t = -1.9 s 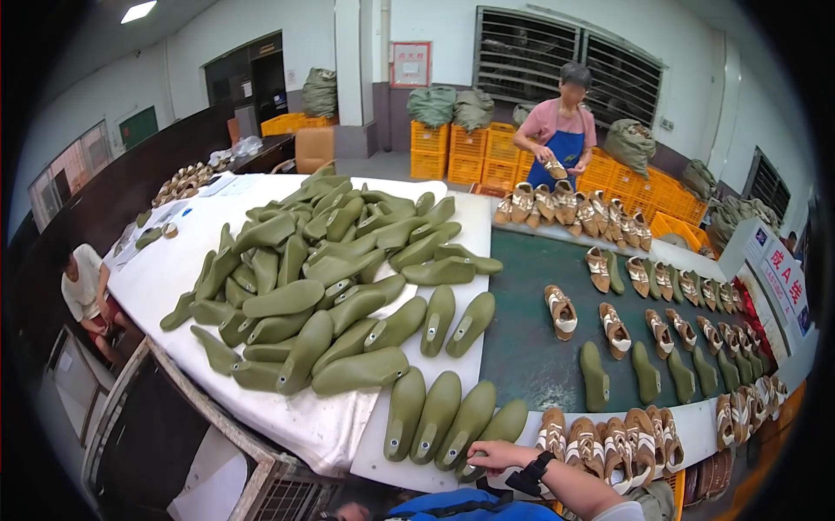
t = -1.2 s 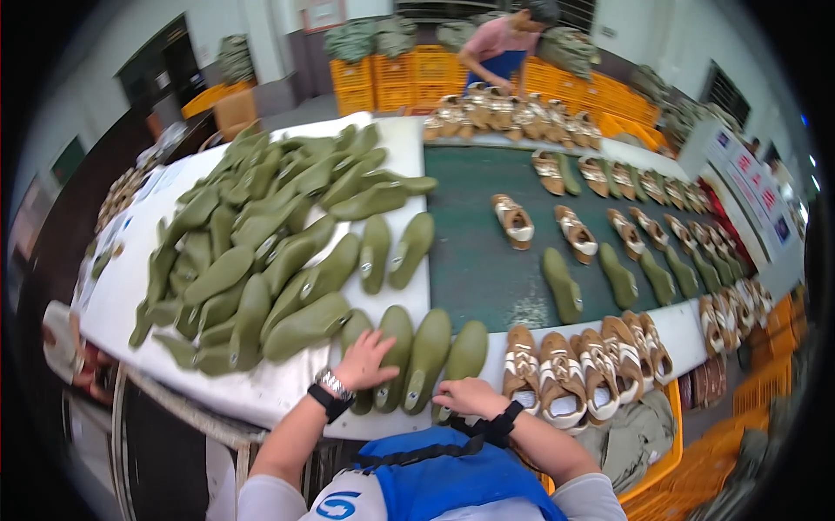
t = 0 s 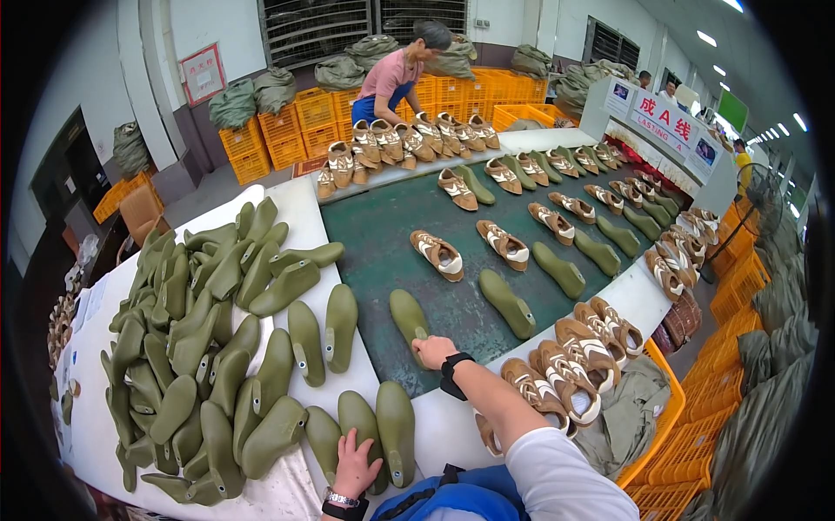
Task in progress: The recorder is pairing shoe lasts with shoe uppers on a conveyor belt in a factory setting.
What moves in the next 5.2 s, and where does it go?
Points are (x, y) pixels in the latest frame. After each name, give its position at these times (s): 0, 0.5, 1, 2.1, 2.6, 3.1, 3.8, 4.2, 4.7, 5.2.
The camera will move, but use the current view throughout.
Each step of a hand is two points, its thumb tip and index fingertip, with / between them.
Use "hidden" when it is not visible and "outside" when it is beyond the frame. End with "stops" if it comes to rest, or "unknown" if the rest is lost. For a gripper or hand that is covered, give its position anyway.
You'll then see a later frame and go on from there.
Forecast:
green shoe last: (411, 323) (441, 317) stops
brown and white shoe upper: (489, 430) (489, 430) (495, 412) (372, 277) (390, 270) stops
brown and white shoe upper: hidden hidden hidden hidden hidden (319, 125) (319, 125) (274, 320) (268, 312) (400, 456)
left hand: (381, 463)/(372, 442) (376, 463)/(369, 442) (373, 461)/(366, 437) (379, 467)/(371, 447) (379, 462)/(370, 442) (379, 454)/(369, 434) (352, 452)/(331, 433) (277, 363)/(256, 345) (258, 351)/(251, 341) (353, 427)/(357, 422)
right hand: (420, 350)/(417, 349) (462, 422)/(466, 417) (493, 454)/(493, 449) (382, 304)/(375, 297) (412, 371)/(398, 368) (388, 459)/(381, 439) (382, 467)/(371, 441) (384, 466)/(376, 442) (381, 466)/(374, 445) (410, 435)/(389, 422)

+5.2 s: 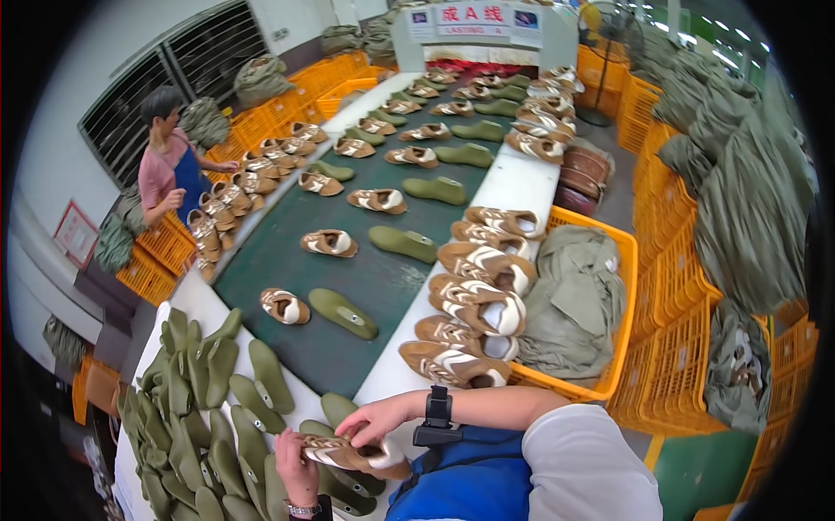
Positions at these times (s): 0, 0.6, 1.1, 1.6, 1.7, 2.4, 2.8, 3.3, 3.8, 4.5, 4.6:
brown and white shoe upper: (352, 455) (355, 405) (350, 398) (343, 399) (334, 400) (337, 407) (343, 412) (347, 422) (347, 411) (358, 419) (354, 422)
left hand: (307, 450)/(304, 445) (328, 428)/(307, 401) (335, 429)/(323, 415) (341, 429)/(322, 405) (327, 428)/(312, 412) (337, 430)/(329, 426) (363, 436)/(337, 421) (348, 435)/(332, 420) (345, 432)/(333, 419) (349, 436)/(338, 415) (344, 442)/(334, 419)
right hand: (347, 433)/(334, 431) (371, 400)/(359, 385) (360, 401)/(347, 388) (351, 410)/(334, 394) (354, 413)/(333, 393) (364, 412)/(347, 396) (364, 418)/(348, 403) (359, 422)/(344, 407) (356, 428)/(337, 411) (364, 433)/(340, 417) (369, 435)/(343, 418)

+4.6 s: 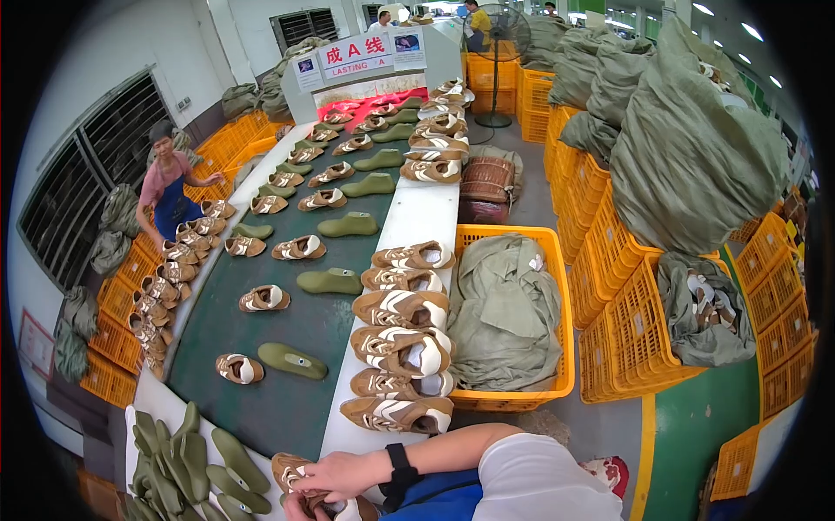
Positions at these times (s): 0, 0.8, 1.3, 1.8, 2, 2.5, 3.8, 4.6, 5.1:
green shoe last: hidden hidden hidden hidden hidden (331, 512) (288, 455) (278, 422) (275, 419)
brown and white shoe upper: (314, 487) (323, 501) (324, 496) (319, 496) (295, 511) (282, 463) outside outside outside
left hand: (314, 506)/(296, 488) (320, 516)/(305, 503) (322, 515)/(306, 503) (323, 512)/(304, 502) (314, 514)/(296, 505) (308, 503)/(285, 498) outside outside outside
right hand: (331, 495)/(301, 486) outside outside outside outside/(318, 520) (323, 476)/(309, 470) (322, 475)/(319, 472) (311, 433)/(308, 435) (304, 428)/(304, 430)

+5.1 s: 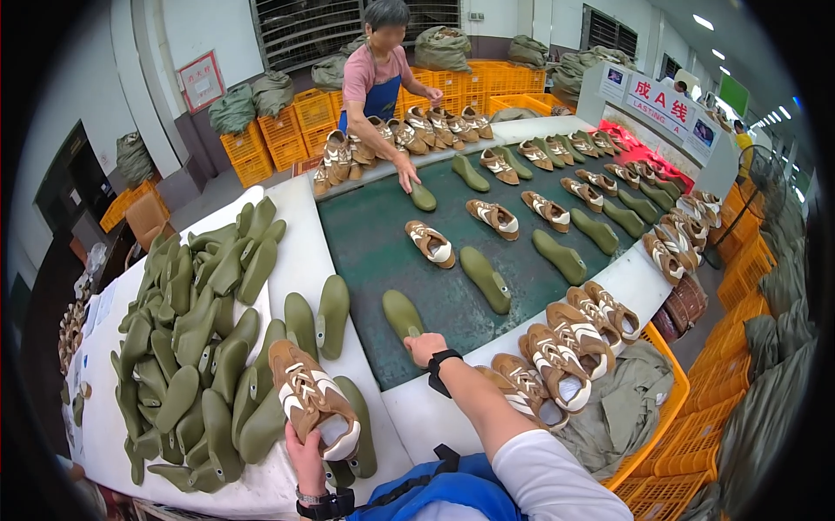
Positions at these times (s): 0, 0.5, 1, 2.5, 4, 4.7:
green shoe last: (357, 425) (357, 425) (357, 425) (361, 417) (396, 394) (396, 394)
green shoe last: (335, 466) (335, 466) (335, 466) (338, 426) (368, 411) (368, 411)
green shoe last: (262, 430) (262, 430) (262, 430) (262, 430) (272, 475) (329, 439)
brown and white shoe upper: (313, 399) (335, 382) (335, 322) (333, 292) stops
left hand: (316, 431)/(303, 412) (327, 412)/(316, 394) (343, 374)/(329, 359) (363, 446)/(332, 427) (258, 497)/(248, 502) (365, 445)/(335, 424)
right hand: (414, 347)/(411, 348) (374, 408)/(363, 392) (366, 382)/(362, 368) (367, 445)/(361, 413) (382, 442)/(387, 412) unknown

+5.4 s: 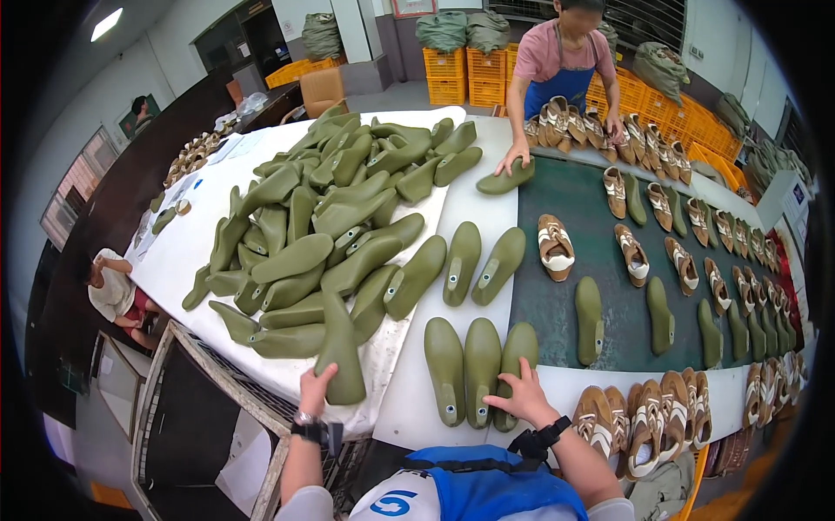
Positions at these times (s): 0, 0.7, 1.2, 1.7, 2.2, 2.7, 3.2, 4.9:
green shoe last: (339, 352) (419, 368) stops
green shoe last: (372, 302) (367, 304) (441, 366) (375, 378) (380, 368) (383, 376) stops
green shoe last: (416, 276) (416, 276) (416, 276) (416, 276) (416, 276) (441, 257) (449, 259) (450, 262)
left hand: (333, 365)/(331, 365) (357, 323)/(348, 322) (368, 391)/(366, 365) (374, 377)/(354, 356) (377, 331)/(362, 305) (438, 279)/(421, 256) (452, 280)/(433, 254) (434, 311)/(427, 284)
right hand: (484, 403)/(500, 378) (482, 400)/(499, 375) (481, 356)/(455, 356) (399, 418)/(386, 392) (501, 381)/(515, 356) (492, 390)/(503, 366) (502, 359)/(511, 334) (533, 359)/(548, 338)

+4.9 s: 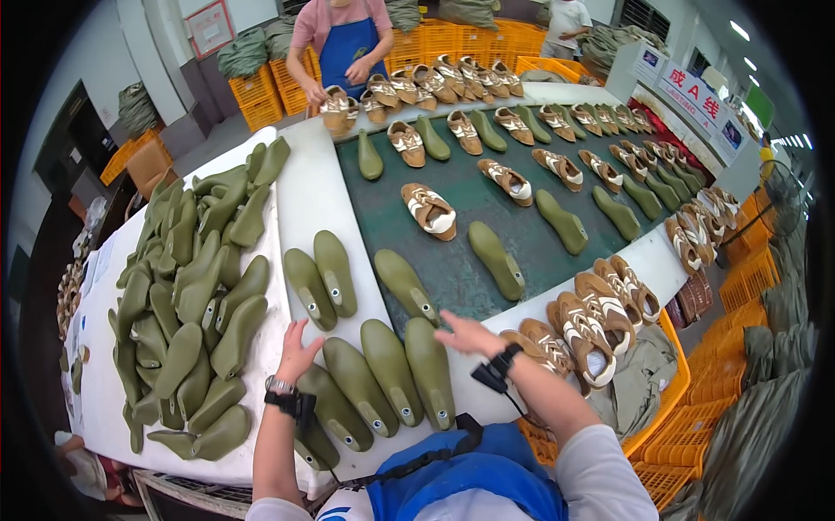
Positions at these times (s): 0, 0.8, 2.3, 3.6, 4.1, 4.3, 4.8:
green shoe last: (239, 336) (248, 326) (296, 305) stops
green shoe last: (244, 290) (244, 290) (267, 309) stops
brown and white shoe upper: (526, 354) (526, 354) (526, 354) (516, 380) (398, 273) (394, 261) (387, 232)
left hand: (322, 338)/(304, 316) (247, 368)/(224, 337) (279, 335)/(264, 327) (444, 417)/(433, 380) (450, 420)/(437, 382) stops
right hand: (438, 337)/(444, 308) (430, 409)/(427, 371) (424, 409)/(418, 373) (535, 418)/(538, 398) (398, 291)/(412, 283) (392, 281)/(409, 271) (413, 263)/(408, 249)

